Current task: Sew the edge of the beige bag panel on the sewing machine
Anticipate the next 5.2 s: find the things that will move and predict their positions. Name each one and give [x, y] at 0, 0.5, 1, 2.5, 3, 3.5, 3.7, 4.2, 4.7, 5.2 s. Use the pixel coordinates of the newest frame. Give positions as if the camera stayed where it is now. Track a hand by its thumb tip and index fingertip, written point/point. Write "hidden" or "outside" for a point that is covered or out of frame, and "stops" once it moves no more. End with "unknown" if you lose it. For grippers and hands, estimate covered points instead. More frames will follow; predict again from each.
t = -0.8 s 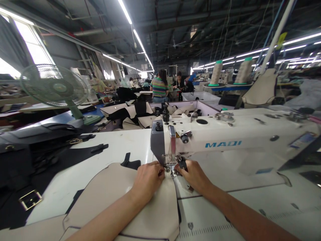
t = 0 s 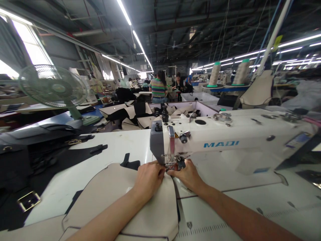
large beige bag panel: [123, 203] [122, 203] [121, 202] [123, 195] [122, 197] [122, 196] [123, 196] [122, 198] stops
left hand: [161, 170]/[165, 171] [161, 170]/[165, 171] [164, 175]/[168, 169] [160, 171]/[162, 176] [163, 171]/[168, 171] [164, 171]/[168, 172] [165, 172]/[171, 171] [159, 170]/[162, 172] [159, 169]/[159, 173] [159, 169]/[159, 174]

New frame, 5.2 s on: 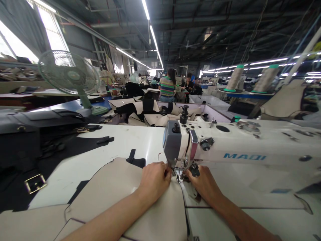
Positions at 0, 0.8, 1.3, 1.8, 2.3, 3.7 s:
large beige bag panel: [126, 199] [126, 200] [126, 200] [126, 200] [121, 202] [123, 198]
left hand: [166, 171]/[164, 176] [167, 171]/[166, 174] [166, 170]/[165, 174] [168, 171]/[167, 174] [172, 189]/[171, 188] [174, 193]/[177, 190]
right hand: [190, 173]/[192, 180] [181, 171]/[189, 179] [180, 172]/[187, 178] [177, 172]/[180, 174] [190, 177]/[194, 180] [196, 162]/[197, 176]

